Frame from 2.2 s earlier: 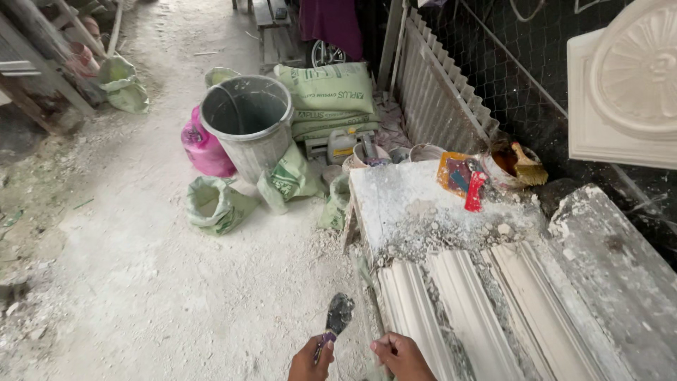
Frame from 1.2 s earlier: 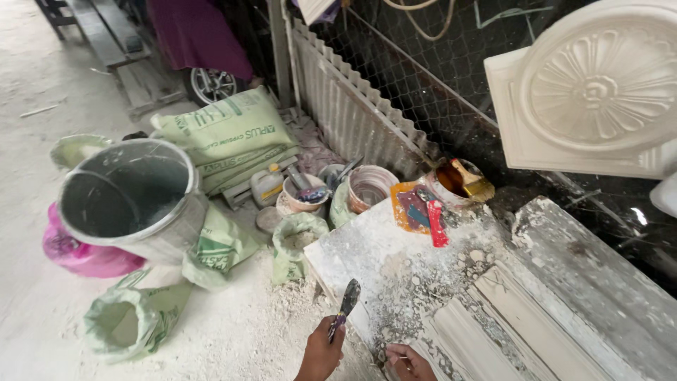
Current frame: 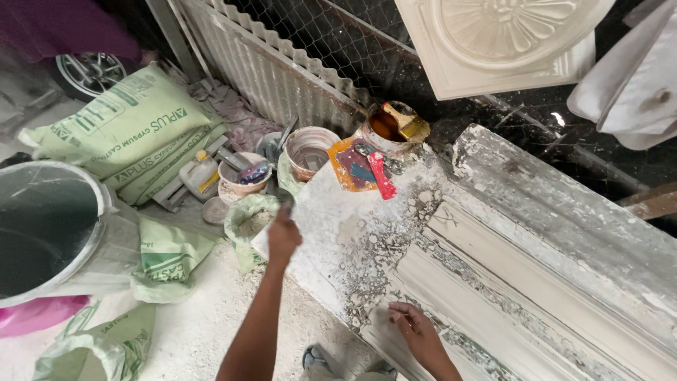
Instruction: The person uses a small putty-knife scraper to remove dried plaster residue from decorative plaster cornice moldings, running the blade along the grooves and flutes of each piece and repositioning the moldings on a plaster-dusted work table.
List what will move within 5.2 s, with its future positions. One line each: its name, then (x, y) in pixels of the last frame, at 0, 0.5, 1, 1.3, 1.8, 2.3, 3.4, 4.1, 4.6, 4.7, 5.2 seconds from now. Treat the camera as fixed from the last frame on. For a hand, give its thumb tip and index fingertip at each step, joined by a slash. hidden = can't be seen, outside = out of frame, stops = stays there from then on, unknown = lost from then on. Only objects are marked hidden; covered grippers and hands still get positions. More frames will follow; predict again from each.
small putty knife with purple handle: (285, 207) (325, 268) (425, 264) (501, 310) (531, 265) (459, 209) (482, 230) (509, 256) (597, 312) (580, 299) (610, 321)
left hand: (296, 216)/(291, 196) (324, 272)/(331, 273) (422, 287)/(415, 268) (497, 322)/(493, 308) (520, 265)/(517, 260) (448, 210)/(447, 201) (483, 234)/(483, 234) (506, 259)/(511, 259) (596, 315)/(600, 315) (578, 304)/(586, 308) (603, 320)/(617, 328)
right hand: (397, 316)/(391, 308) (391, 313)/(384, 306) (474, 336)/(472, 321) (490, 337)/(499, 311) (547, 278)/(542, 268) (468, 221)/(465, 209) outside (604, 377)/outside outside outside outside

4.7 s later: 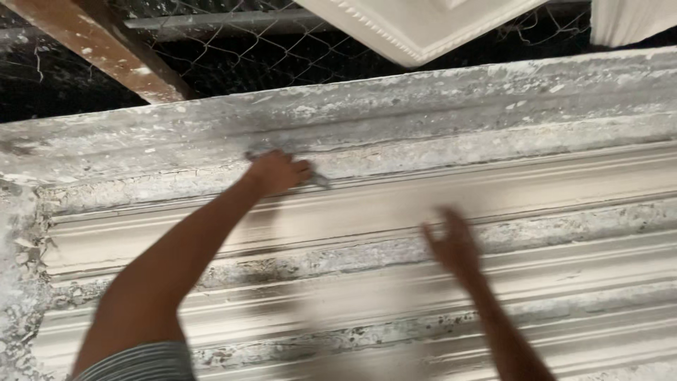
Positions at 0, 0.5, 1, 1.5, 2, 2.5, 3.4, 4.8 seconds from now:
small putty knife with purple handle: (294, 173) (330, 171) (245, 180) (353, 175) (387, 169) (509, 151) (592, 135) (652, 134)
left hand: (294, 181)/(308, 175) (321, 177)/(341, 171) (242, 184)/(266, 177) (354, 182)/(362, 168) (395, 176)/(402, 167) (513, 159)/(518, 153) (598, 143)/(597, 140) (655, 148)/(658, 138)
right hand: (424, 225)/(439, 207) (483, 213)/(536, 196) (484, 213)/(538, 194) (482, 213)/(536, 194) (471, 214)/(525, 194) (617, 197)/(636, 180) (657, 187)/(658, 177) outside

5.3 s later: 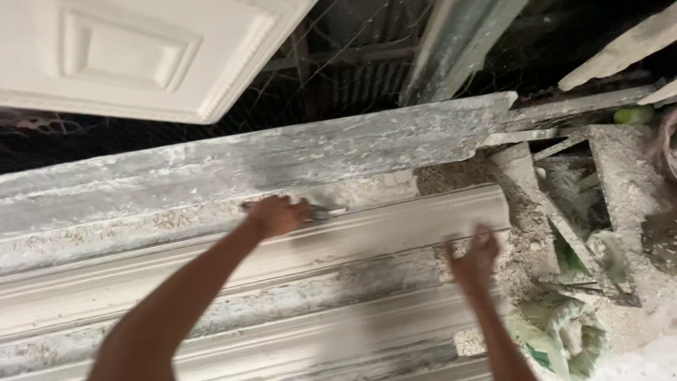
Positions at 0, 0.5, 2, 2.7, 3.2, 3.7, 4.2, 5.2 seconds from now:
small putty knife with purple handle: (296, 212) (294, 229) hidden outside outside outside outside outside
left hand: (296, 221)/(302, 210) (289, 238)/(300, 221) (379, 240)/(371, 239) outside outside outside outside outside
right hand: (444, 241)/(478, 223) (476, 241)/(495, 230) (456, 233)/(488, 211) outside outside outside outside outside

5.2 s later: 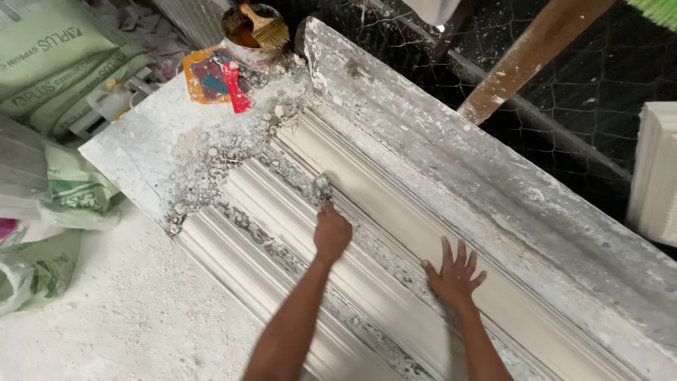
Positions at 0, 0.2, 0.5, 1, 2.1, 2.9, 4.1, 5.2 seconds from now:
small putty knife with purple handle: (325, 198) (327, 200) (316, 193) (289, 169) (309, 193) (293, 185) (316, 203) (304, 271)
left hand: (343, 222)/(325, 206) (333, 209)/(314, 197) (315, 195)/(297, 174) (307, 186)/(292, 177) (289, 193)/(296, 197) (275, 189)/(287, 188) (299, 206)/(305, 207) (302, 289)/(295, 270)
right hand: (422, 264)/(445, 239) (422, 261)/(444, 237) (420, 261)/(441, 237) (421, 263)/(442, 240) (436, 313)/(458, 311) (430, 331)/(447, 325) (413, 332)/(423, 324) (367, 264)/(369, 260)

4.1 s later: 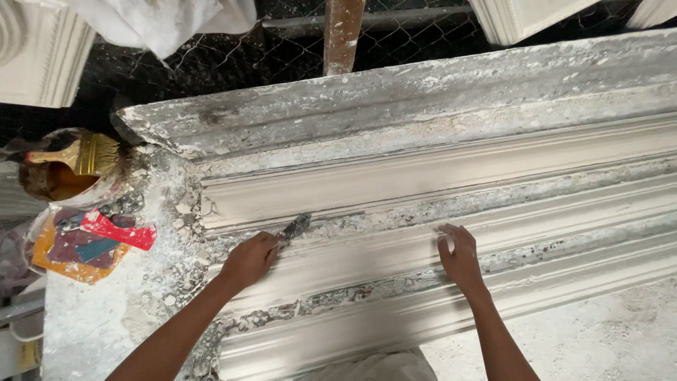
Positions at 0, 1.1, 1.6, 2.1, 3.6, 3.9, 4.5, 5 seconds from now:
small putty knife with purple handle: (288, 233) (343, 289) (354, 260) (323, 232) (396, 217) (369, 223) (446, 204) (380, 213)
left hand: (279, 249)/(283, 244) (355, 302)/(336, 296) (363, 274)/(348, 266) (322, 247)/(323, 240) (389, 232)/(395, 219) (361, 239)/(367, 224) (435, 222)/(436, 219) (377, 233)/(379, 216)
right hand: (439, 239)/(439, 228) (367, 232)/(364, 227) (400, 186)/(401, 173) (494, 182)/(522, 159) (505, 190)/(525, 177) (502, 192)/(521, 179) (503, 186)/(520, 169) (562, 187)/(566, 197)

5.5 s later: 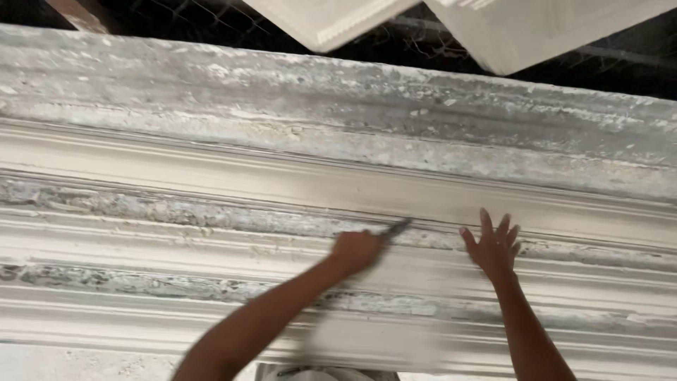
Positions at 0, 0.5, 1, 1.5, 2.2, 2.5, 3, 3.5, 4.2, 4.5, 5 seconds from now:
small putty knife with purple handle: (385, 235) (423, 240) (370, 230) (477, 246) (504, 248) (541, 251) (538, 250) (589, 257) (666, 267) (647, 261) outside
left hand: (377, 248)/(377, 242) (416, 251)/(406, 254) (356, 244)/(364, 232) (463, 259)/(472, 247) (492, 260)/(493, 253) (528, 263)/(522, 260) (536, 265)/(538, 252) (584, 269)/(586, 259) (654, 282)/(656, 272) (641, 273)/(639, 266) outside
right hand: (462, 233)/(481, 213) (477, 232)/(483, 208) (543, 269)/(545, 271) (589, 252)/(611, 231) (610, 259)/(619, 235) (641, 263)/(659, 243) outside outside outside outside outside

